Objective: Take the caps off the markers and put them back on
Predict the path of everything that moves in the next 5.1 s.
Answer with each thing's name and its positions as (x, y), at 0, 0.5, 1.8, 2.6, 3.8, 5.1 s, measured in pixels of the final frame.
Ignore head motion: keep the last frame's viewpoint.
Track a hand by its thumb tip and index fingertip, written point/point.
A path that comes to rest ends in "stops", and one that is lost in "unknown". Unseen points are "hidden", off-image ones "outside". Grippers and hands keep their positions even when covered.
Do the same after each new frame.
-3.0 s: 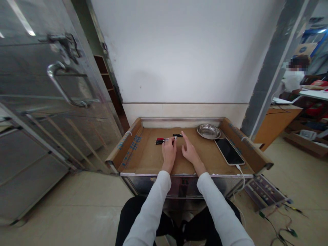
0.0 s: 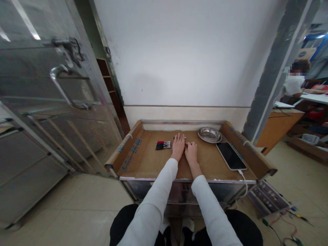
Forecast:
black-capped marker: (180, 137) (184, 145) (184, 145) (166, 148) (163, 150) (163, 150)
left hand: (182, 142)/(185, 136) (183, 146)/(183, 145) (181, 148)/(184, 145) (170, 147)/(170, 146) (180, 147)/(182, 146) (181, 149)/(184, 148)

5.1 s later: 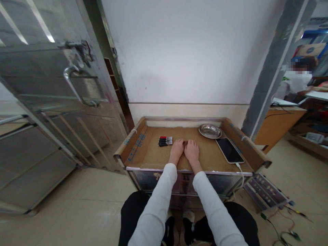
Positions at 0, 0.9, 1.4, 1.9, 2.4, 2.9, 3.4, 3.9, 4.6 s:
black-capped marker: (166, 145) (166, 145) (167, 144) (180, 144) (183, 139) (182, 138) (180, 138) (183, 139) (185, 141)
left hand: (182, 144)/(185, 143) (171, 145)/(169, 142) (171, 146)/(169, 143) (180, 147)/(182, 143) (182, 137)/(179, 134) (179, 134)/(176, 132) (173, 132)/(171, 132) (179, 137)/(177, 137) (184, 142)/(185, 141)
right hand: (188, 145)/(187, 144) (188, 146)/(187, 143) (184, 146)/(180, 142) (184, 147)/(182, 144) (186, 143)/(184, 141) (186, 143)/(183, 140) (184, 142)/(182, 141) (189, 140)/(187, 139) (188, 141)/(186, 140)

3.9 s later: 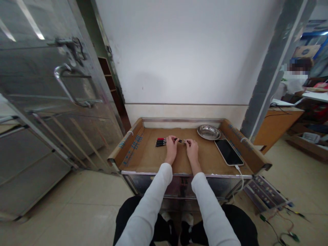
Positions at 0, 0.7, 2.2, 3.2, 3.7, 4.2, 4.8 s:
black-capped marker: (162, 145) (162, 145) (162, 145) (162, 145) (165, 144) (176, 141) (179, 141)
left hand: (177, 139)/(175, 139) (182, 143)/(183, 143) (180, 143)/(181, 144) (169, 144)/(169, 139) (169, 144)/(168, 141) (177, 142)/(176, 141) (179, 140)/(177, 137)
right hand: (187, 141)/(185, 141) (186, 143)/(185, 142) (189, 146)/(187, 144) (187, 146)/(185, 145) (183, 148)/(179, 144) (184, 146)/(182, 138) (183, 146)/(182, 144)

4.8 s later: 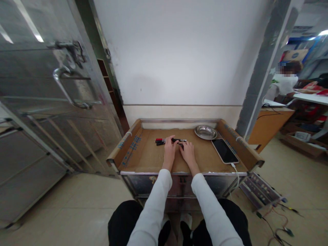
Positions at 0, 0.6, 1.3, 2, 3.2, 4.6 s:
left hand: (177, 140)/(175, 137) (167, 138)/(166, 136) (175, 145)/(178, 144) (177, 146)/(179, 146) (178, 148)/(180, 147) (176, 144)/(174, 143)

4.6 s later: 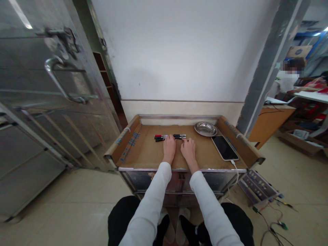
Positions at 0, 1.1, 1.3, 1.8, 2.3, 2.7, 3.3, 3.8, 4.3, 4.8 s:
black-capped marker: (161, 139) (161, 139) (161, 139) (164, 140) (164, 140) (174, 137) (176, 138) (173, 139) (178, 140) (180, 140)
left hand: (175, 140)/(174, 140) (165, 142)/(164, 139) (165, 142)/(164, 140) (165, 142)/(165, 140) (165, 142)/(164, 141) (173, 140)/(174, 139) (176, 138)/(174, 133) (167, 137)/(166, 134) (175, 142)/(176, 141) (175, 144)/(179, 142)
right hand: (184, 144)/(183, 140) (180, 145)/(175, 141) (180, 145)/(175, 142) (178, 144)/(175, 143) (180, 144)/(177, 140) (183, 143)/(181, 134) (181, 143)/(179, 142) (180, 142)/(179, 143) (185, 140)/(184, 140) (184, 141)/(182, 141)

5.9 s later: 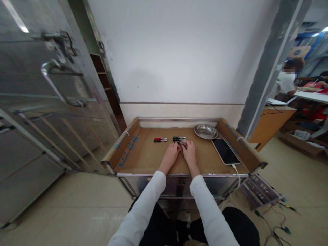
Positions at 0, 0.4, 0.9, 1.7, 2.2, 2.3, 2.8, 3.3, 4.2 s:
black-capped marker: (160, 141) (160, 141) (160, 141) (160, 141) (162, 142) (163, 142) (167, 139) (177, 141) (173, 142)
left hand: (180, 149)/(180, 149) (176, 145)/(178, 144) (176, 144)/(176, 144) (167, 145)/(164, 142) (164, 144)/(164, 142) (164, 144)/(164, 142) (168, 142)/(169, 140) (179, 142)/(176, 138) (167, 139)/(167, 136)

